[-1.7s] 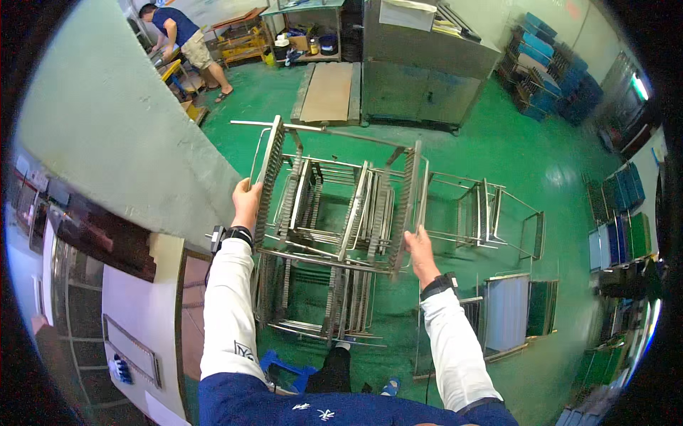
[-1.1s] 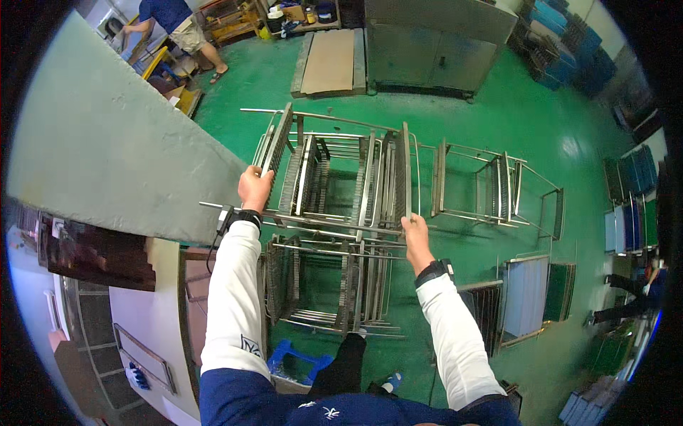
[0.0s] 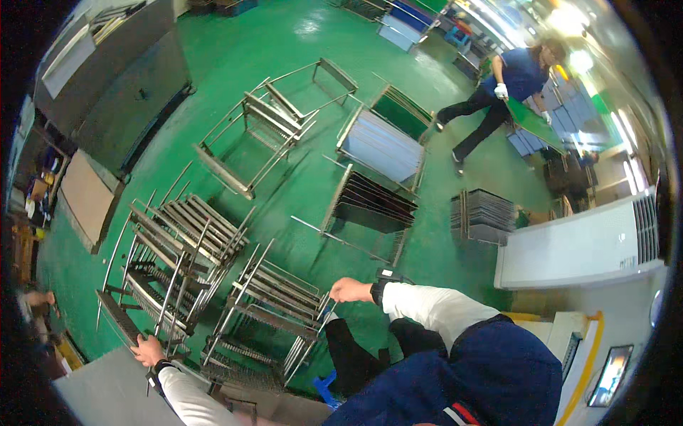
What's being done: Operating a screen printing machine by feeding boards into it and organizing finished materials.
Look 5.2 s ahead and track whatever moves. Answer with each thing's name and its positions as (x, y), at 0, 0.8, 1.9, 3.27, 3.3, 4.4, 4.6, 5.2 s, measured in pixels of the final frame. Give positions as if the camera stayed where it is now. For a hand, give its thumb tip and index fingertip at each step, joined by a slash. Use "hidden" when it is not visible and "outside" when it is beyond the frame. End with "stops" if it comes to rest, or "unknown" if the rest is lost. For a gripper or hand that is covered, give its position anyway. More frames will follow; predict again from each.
slotted metal rack: (147, 285) (141, 264) (140, 255) stops
green circuit board: (534, 126) (534, 126) (547, 204) (544, 370) (542, 372) (546, 372) (554, 373) (574, 379)
left hand: (148, 340)/(138, 335) (182, 287)/(174, 282) (500, 159)/(496, 164) (538, 334)/(533, 332) (537, 336)/(533, 335) (532, 331)/(526, 333) (537, 335)/(532, 335) (567, 345)/(564, 347)
right hand: (332, 295)/(333, 299) (410, 302)/(406, 305) (564, 252)/(557, 246) (493, 414)/(492, 411) (491, 415)/(490, 412) (501, 419)/(500, 416) (512, 420)/(513, 416) (530, 420)/(529, 416)

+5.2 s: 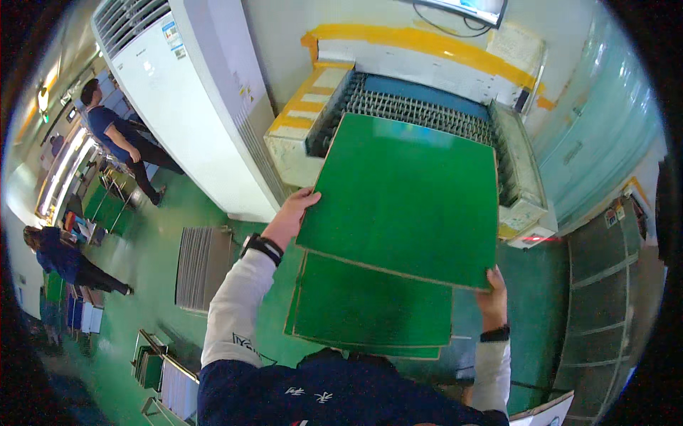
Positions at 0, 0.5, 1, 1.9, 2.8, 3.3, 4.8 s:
green circuit board: (406, 197) (430, 153) (443, 135) (402, 133) stops
green circuit board: (374, 304) (374, 304) (374, 304) (374, 304) (368, 280) (364, 280) (367, 265)
left hand: (319, 194)/(326, 191) (329, 185)/(329, 188) (344, 163)/(339, 160) (286, 257)/(282, 251) (317, 323)/(306, 305) (317, 317)/(307, 303) (281, 305)/(284, 301)
right hand: (492, 271)/(484, 257) (478, 219)/(474, 219) (482, 199)/(476, 200) (466, 280)/(464, 281) (457, 322)/(453, 316) (454, 319)/(457, 306) (467, 296)/(463, 299)

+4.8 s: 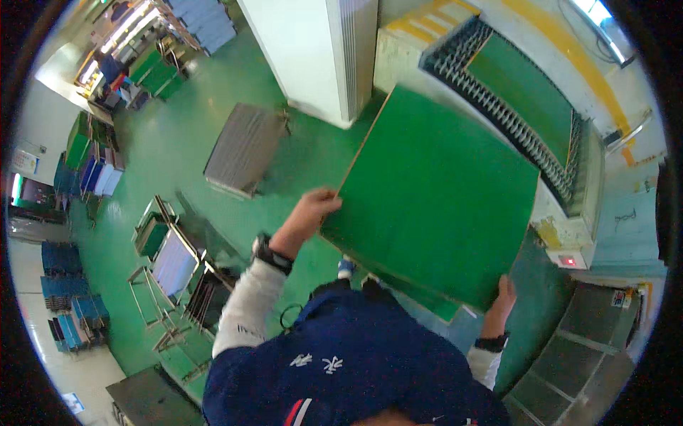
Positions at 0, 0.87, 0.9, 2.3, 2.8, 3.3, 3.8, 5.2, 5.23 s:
green circuit board: (435, 197) (468, 185) (469, 184) (490, 158) (489, 147) (489, 142) (495, 152) (516, 134) (516, 134)
left hand: (338, 200)/(342, 198) (384, 164)/(388, 160) (384, 162)/(388, 157) (416, 165)/(418, 166) (418, 154)/(419, 157) (422, 150)/(425, 150) (435, 166)/(432, 166) (430, 132)/(431, 133) (430, 132)/(431, 133)
right hand: (504, 276)/(500, 276) (524, 271)/(516, 269) (524, 270)/(517, 268) (519, 264)/(513, 252) (505, 236)/(494, 226) (508, 238)/(497, 225) (502, 229)/(494, 222) (512, 207)/(503, 205) (513, 207)/(503, 204)

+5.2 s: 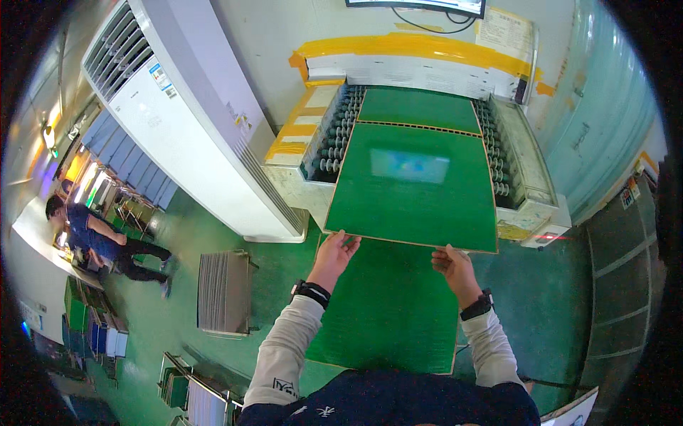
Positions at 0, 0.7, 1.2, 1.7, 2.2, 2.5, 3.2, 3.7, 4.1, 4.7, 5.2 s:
green circuit board: (413, 183) (417, 179) (416, 176) (420, 162) stops
green circuit board: (386, 305) (386, 305) (386, 305) (386, 305) (386, 305) (382, 300) (384, 305) (346, 288) (365, 290) (390, 282) (400, 277)
left hand: (341, 231)/(344, 230) (341, 226)/(345, 224) (341, 228)/(345, 227) (297, 275)/(301, 271) (282, 324)/(282, 324) (299, 328)/(299, 327) (306, 332)/(307, 334) (265, 327)/(269, 333) (281, 324)/(283, 329) (298, 310)/(299, 315) (309, 304)/(309, 310)
right hand: (450, 246)/(441, 249) (451, 240)/(441, 244) (450, 236)/(440, 239) (457, 243)/(446, 247) (478, 321)/(473, 326) (461, 339)/(457, 345) (454, 345)/(452, 345) (427, 334)/(425, 338) (443, 337)/(439, 341) (461, 336)/(455, 338) (471, 329)/(466, 335)

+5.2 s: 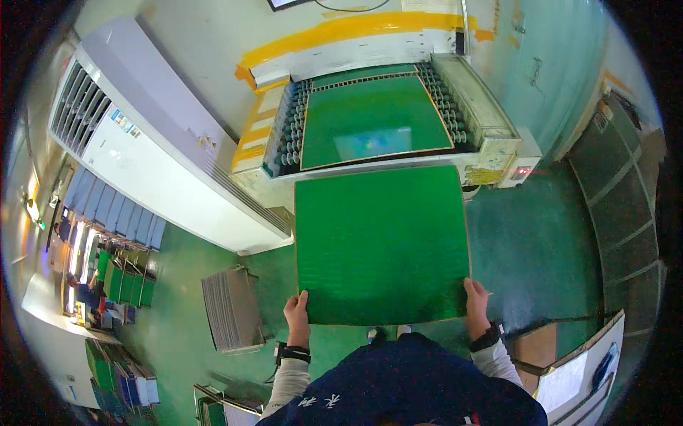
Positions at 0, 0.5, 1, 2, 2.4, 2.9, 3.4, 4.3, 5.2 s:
green circuit board: (382, 245) (384, 236) (386, 231) (384, 217) (390, 214) (387, 215) (385, 207) (384, 193) (384, 184)
left hand: (304, 292)/(306, 298) (307, 285)/(309, 291) (311, 277)/(313, 284) (298, 268)/(300, 265) (294, 273)/(297, 266) (291, 265)/(295, 259) (298, 271)/(305, 268) (306, 261)/(309, 255) (306, 250)/(308, 244)
right hand: (468, 280)/(465, 287) (470, 269)/(465, 272) (472, 259)/(467, 263) (476, 251)/(469, 246) (453, 269)/(442, 266) (399, 281)/(387, 279) (413, 271)/(403, 275) (413, 256)/(406, 256) (413, 245)/(407, 248)

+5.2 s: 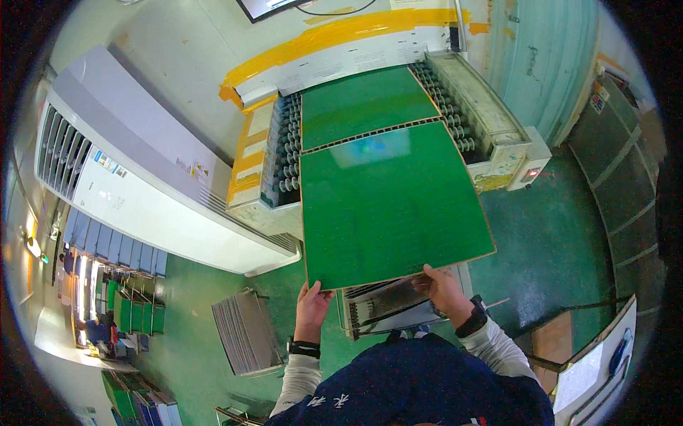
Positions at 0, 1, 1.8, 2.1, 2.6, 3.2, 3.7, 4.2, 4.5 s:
green circuit board: (392, 204) (389, 194) (388, 185) (387, 183) (386, 179) (383, 175) (380, 171) (377, 165) (377, 164)
left hand: (317, 283)/(318, 277) (316, 271)/(317, 263) (314, 261)/(317, 253) (314, 258)/(316, 250) (314, 251)/(316, 245) (313, 247)/(316, 240) (314, 244)/(317, 237) (315, 237)/(317, 232) (316, 233)/(319, 229)
right hand: (428, 266)/(422, 270) (427, 251)/(423, 257) (425, 242)/(422, 247) (423, 239)/(420, 243) (422, 233)/(420, 238) (421, 228)/(419, 231) (419, 222)/(416, 227) (419, 214)/(417, 218) (419, 212)/(416, 215)

